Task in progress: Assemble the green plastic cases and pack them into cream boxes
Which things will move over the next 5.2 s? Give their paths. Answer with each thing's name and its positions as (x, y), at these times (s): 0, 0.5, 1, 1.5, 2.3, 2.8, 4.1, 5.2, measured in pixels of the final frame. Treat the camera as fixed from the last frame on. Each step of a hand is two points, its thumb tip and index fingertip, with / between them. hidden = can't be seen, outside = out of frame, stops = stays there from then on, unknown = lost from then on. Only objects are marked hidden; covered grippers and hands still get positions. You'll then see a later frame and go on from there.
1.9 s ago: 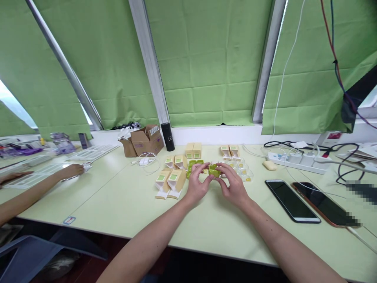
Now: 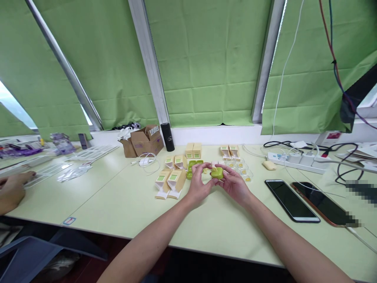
green plastic case: (217, 173) (212, 171) (205, 169) (206, 170) (205, 167) (207, 168) (210, 171) (212, 172)
left hand: (215, 179)/(211, 165) (215, 178)/(211, 165) (210, 177)/(202, 164) (211, 179)/(202, 165) (205, 170)/(204, 162) (206, 171)/(207, 163) (214, 173)/(211, 166) (216, 175)/(212, 169)

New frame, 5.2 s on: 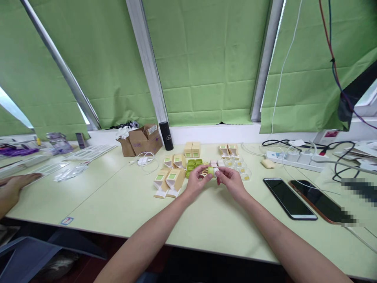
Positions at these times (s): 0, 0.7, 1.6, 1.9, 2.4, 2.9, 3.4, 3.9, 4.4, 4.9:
left hand: (214, 174)/(211, 168) (217, 174)/(210, 170) (216, 175)/(210, 167) (216, 175)/(211, 167) (217, 176)/(212, 168) (217, 178)/(212, 163) (213, 175)/(212, 163) (213, 171)/(209, 160) (216, 175)/(214, 161) (215, 173)/(215, 164)

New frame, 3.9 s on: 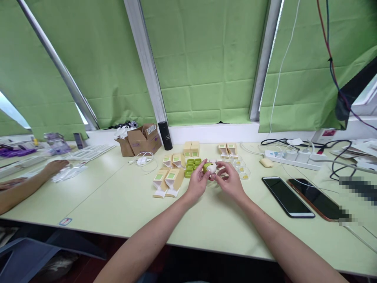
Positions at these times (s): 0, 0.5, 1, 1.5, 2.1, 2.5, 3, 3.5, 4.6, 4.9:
left hand: (212, 170)/(208, 159) (215, 174)/(213, 160) (214, 173)/(214, 163) (214, 173)/(214, 165) (213, 171)/(213, 165) (214, 171)/(211, 167) (212, 171)/(211, 165) (214, 172)/(214, 166) (211, 170)/(210, 162) (207, 170)/(205, 161)
right hand: (211, 174)/(214, 166) (215, 176)/(212, 168) (216, 175)/(212, 167) (216, 176)/(210, 168) (214, 177)/(208, 166) (214, 176)/(208, 167) (214, 176)/(208, 167) (214, 178)/(207, 168) (214, 174)/(214, 164) (215, 168)/(217, 164)

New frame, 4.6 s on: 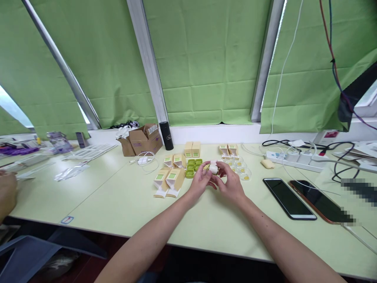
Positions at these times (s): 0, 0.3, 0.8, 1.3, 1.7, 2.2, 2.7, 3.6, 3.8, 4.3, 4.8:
green plastic case: (207, 167) (213, 168) (214, 172) (212, 169) (210, 167) (201, 165) (197, 162) (196, 162) (196, 162) (199, 163) (204, 165)
small white plastic insert: (213, 168) (217, 166) hidden hidden hidden (207, 165) (203, 163) (202, 163) (202, 163) (204, 163) (208, 168)
clear plastic cover with yellow label: hidden hidden hidden hidden hidden (233, 173) (222, 174) (210, 175) (217, 175) (216, 174) (214, 176)
left hand: (212, 170)/(210, 163) (208, 170)/(206, 162) (211, 177)/(216, 167) (213, 176)/(211, 164) (214, 171)/(212, 167) (201, 162)/(205, 171) (197, 161)/(203, 168) (196, 160)/(201, 169) (196, 160)/(201, 169) (198, 161)/(203, 168) (204, 165)/(207, 170)
right hand: (215, 175)/(215, 164) (216, 169)/(218, 164) (220, 166)/(217, 171) (222, 165)/(218, 173) (221, 167)/(219, 173) (235, 175)/(234, 174) (224, 177)/(221, 178) (212, 179)/(210, 173) (221, 167)/(216, 171) (217, 173)/(217, 163) (215, 175)/(214, 165)

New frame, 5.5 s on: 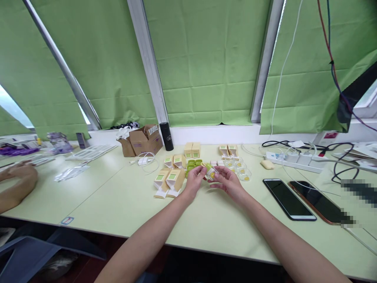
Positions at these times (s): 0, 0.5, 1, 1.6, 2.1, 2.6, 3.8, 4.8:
green plastic case: (206, 168) (207, 169) (209, 171) (212, 169) (214, 169) (217, 167) (214, 171) (214, 181)
clear plastic cover with yellow label: (211, 175) (212, 176) (211, 177) (212, 176) (214, 175) (213, 170) (215, 172) (214, 186)
left hand: (208, 167)/(209, 173) (210, 170)/(210, 173) (211, 172)/(212, 169) (212, 173)/(209, 165) (215, 177)/(210, 166) (215, 177)/(210, 165) (217, 178)/(211, 166) (216, 189)/(216, 178)
right hand: (214, 174)/(214, 169) (213, 178)/(214, 169) (211, 180)/(213, 166) (213, 176)/(216, 165) (215, 174)/(216, 166) (222, 168)/(219, 164) (215, 178)/(220, 163) (228, 168)/(229, 163)

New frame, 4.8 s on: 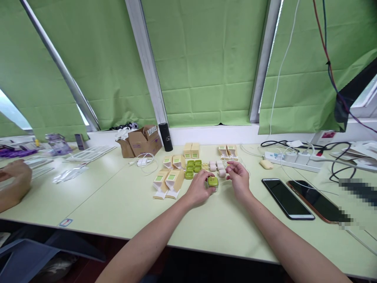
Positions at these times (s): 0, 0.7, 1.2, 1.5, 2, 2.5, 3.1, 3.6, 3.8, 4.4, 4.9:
cream cardboard box: (222, 151) (222, 151) (222, 151) (222, 151) (223, 150) (221, 148) (213, 144) (224, 159) (223, 158) (215, 170) (211, 176)
left hand: (215, 190)/(215, 179) (213, 177)/(211, 168) (212, 163)/(215, 160) (217, 163)/(222, 161) (224, 164)/(223, 162) (216, 151)/(221, 148) (205, 168)/(216, 159) (203, 189)/(219, 186) (207, 179)/(210, 171) (207, 171)/(209, 164) (205, 176)/(204, 173)
right hand: (227, 168)/(228, 163) (225, 169)/(225, 169) (216, 174)/(219, 178) (217, 174)/(219, 177) (217, 174)/(219, 177) (217, 173)/(219, 176) (222, 165)/(222, 169) (225, 162)/(221, 160) (227, 163)/(222, 158) (223, 171)/(224, 156) (223, 171)/(222, 163)

